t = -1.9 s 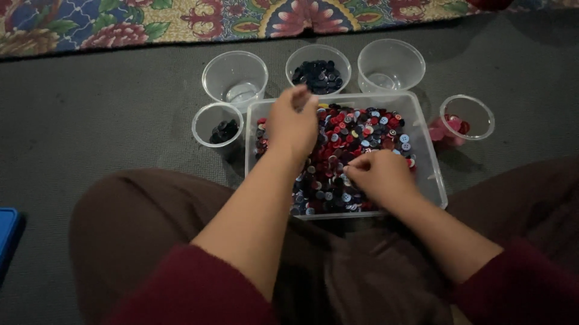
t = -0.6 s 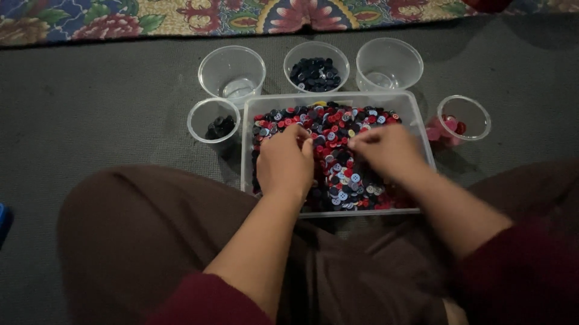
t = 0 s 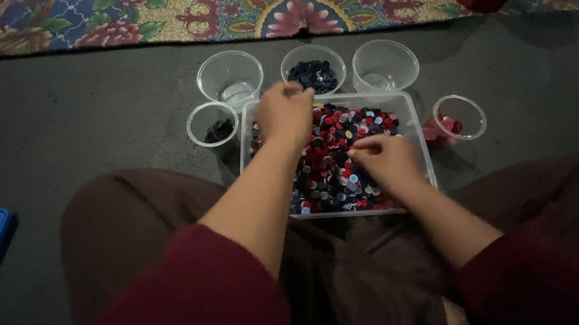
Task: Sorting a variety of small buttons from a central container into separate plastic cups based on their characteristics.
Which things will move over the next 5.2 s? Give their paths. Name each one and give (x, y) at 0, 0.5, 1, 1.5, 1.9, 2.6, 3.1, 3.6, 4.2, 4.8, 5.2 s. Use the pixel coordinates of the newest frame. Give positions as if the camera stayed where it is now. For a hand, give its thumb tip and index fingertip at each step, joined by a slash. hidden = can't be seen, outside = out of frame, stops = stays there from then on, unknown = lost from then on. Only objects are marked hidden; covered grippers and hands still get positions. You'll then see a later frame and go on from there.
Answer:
dark navy button: hidden hidden hidden (328, 146) (321, 126) hidden hidden hidden hidden hidden hidden
left hand: (308, 94)/(300, 94) (325, 151)/(316, 143) (321, 156)/(318, 142) (325, 153)/(324, 150) (316, 132)/(315, 134) (311, 144)/(304, 144) (334, 151)/(323, 145) (324, 147)/(319, 149) (319, 70)/(297, 54) (303, 137)/(296, 128) (305, 134)/(302, 128)
right hand: (350, 155)/(355, 147) (356, 159)/(361, 151) (352, 51)/(363, 32) (353, 169)/(352, 159) (353, 165)/(356, 159) (348, 68)/(353, 58) (347, 163)/(352, 153) (351, 158)/(352, 150) (347, 162)/(348, 162) (362, 98)/(360, 90) (347, 143)/(346, 133)

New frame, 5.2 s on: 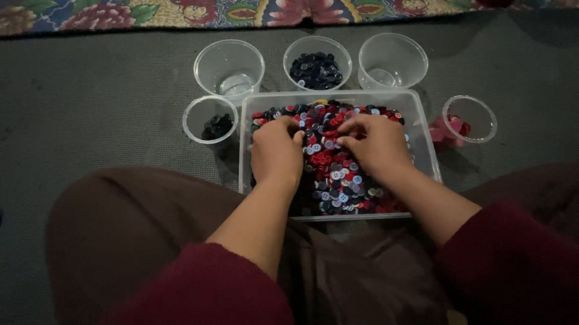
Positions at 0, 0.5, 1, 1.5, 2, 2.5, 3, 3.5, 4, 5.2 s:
dark navy button: hidden hidden hidden hidden (330, 153) (342, 116) hidden hidden hidden hidden
dark navy button: hidden hidden hidden hidden hidden (314, 142) (302, 145) hidden hidden hidden
dark navy button: hidden hidden hidden hidden hidden hidden hidden (345, 152) (359, 131) hidden
left hand: (299, 135)/(295, 128) (307, 134)/(306, 133) (299, 144)/(299, 148) (300, 137)/(298, 128) (310, 152)/(309, 152) (311, 147)/(308, 146) (298, 149)/(300, 156) (323, 131)/(318, 125) (316, 163)/(318, 157) (315, 155)/(308, 143)
right hand: (342, 143)/(341, 133) (351, 146)/(350, 139) (346, 85)/(353, 84) (323, 131)/(318, 112) (334, 159)/(335, 153) (342, 120)/(346, 117) (352, 67)/(356, 52) (350, 159)/(352, 150) (361, 139)/(356, 141) (360, 157)/(358, 150)

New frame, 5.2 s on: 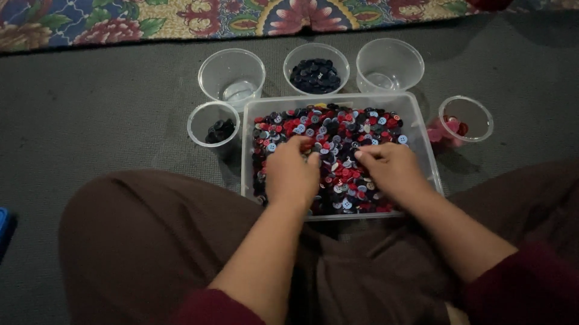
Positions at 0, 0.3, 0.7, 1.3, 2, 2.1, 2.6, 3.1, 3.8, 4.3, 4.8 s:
dark navy button: (356, 152) (366, 141) (360, 148) hidden hidden hidden hidden hidden hidden hidden hidden
left hand: (316, 157)/(309, 145) (321, 170)/(318, 159) (339, 161)/(332, 155) (287, 147)/(270, 135) (286, 167)/(292, 158) (288, 169)/(294, 162) (311, 175)/(307, 166) (308, 172)/(302, 172) (295, 158)/(294, 162) (310, 165)/(312, 175) (309, 149)/(303, 161)
right hand: (360, 158)/(359, 152) (370, 148)/(368, 148) (365, 152)/(358, 153) (332, 134)/(331, 120) (372, 173)/(370, 151) (369, 176)/(369, 152) (361, 179)/(367, 156) (360, 181)/(368, 155) (334, 175)/(334, 169) (342, 98)/(347, 100) (362, 168)/(357, 159)

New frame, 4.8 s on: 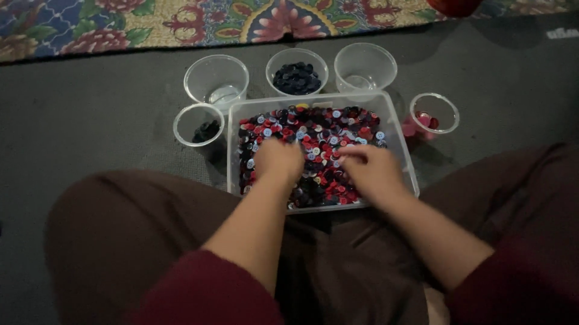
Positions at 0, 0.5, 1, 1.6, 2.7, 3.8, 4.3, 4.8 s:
left hand: (293, 147)/(288, 159) (307, 179)/(300, 157) (276, 151)/(275, 145) (299, 170)/(299, 166) (302, 175)/(296, 172) (310, 172)/(305, 169) (316, 176)/(312, 173) (310, 176)/(310, 175)
right hand: (344, 163)/(339, 155) (331, 173)/(329, 154) (350, 158)/(351, 154) (344, 170)/(340, 158) (320, 152)/(316, 139) (316, 158)/(314, 154) (325, 173)/(325, 167) (330, 166)/(325, 166)

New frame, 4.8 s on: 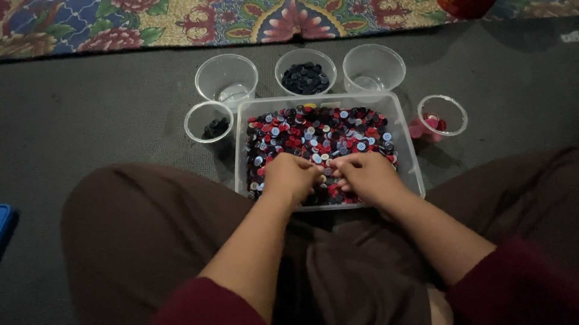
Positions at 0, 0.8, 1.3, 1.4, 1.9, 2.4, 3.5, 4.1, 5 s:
dark navy button: hidden hidden hidden hidden hidden hidden hidden (320, 155) (301, 82)
left hand: (319, 175)/(318, 173) (321, 172)/(294, 145) (292, 154)/(291, 146) (294, 160)/(288, 153) (320, 179)/(317, 166) (317, 174)/(317, 167) (318, 170)/(318, 168) (316, 163)/(319, 160) (303, 88)/(302, 93)
right hand: (338, 165)/(333, 164) (332, 169)/(347, 147) (375, 153)/(364, 144) (367, 174)/(362, 169) (332, 183)/(329, 169) (340, 170)/(341, 163) (336, 174)/(332, 165) (346, 154)/(349, 155) (363, 162)/(362, 149)

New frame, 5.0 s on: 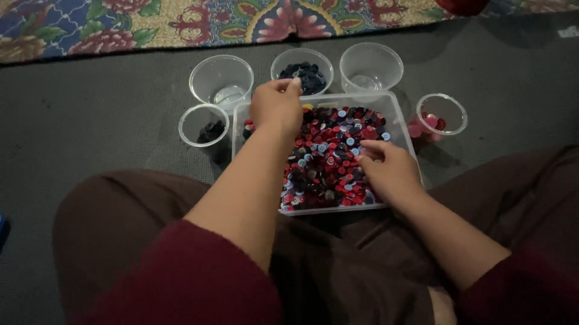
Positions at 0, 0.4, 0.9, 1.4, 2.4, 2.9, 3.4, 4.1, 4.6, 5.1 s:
left hand: (299, 87)/(298, 91) (311, 157)/(305, 152) (308, 158)/(303, 157) (300, 156)/(271, 136) (326, 203)/(277, 171) (300, 155)/(284, 128) (299, 175)/(294, 169) (319, 180)/(314, 173) (308, 176)/(310, 173) (299, 163)/(297, 160)
right hand: (361, 162)/(360, 148) (344, 162)/(344, 149) (346, 154)/(347, 150) (339, 130)/(346, 116) (345, 194)/(359, 169) (347, 133)/(346, 112) (354, 178)/(352, 167) (338, 181)/(340, 168) (344, 184)/(342, 174) (333, 181)/(328, 178)

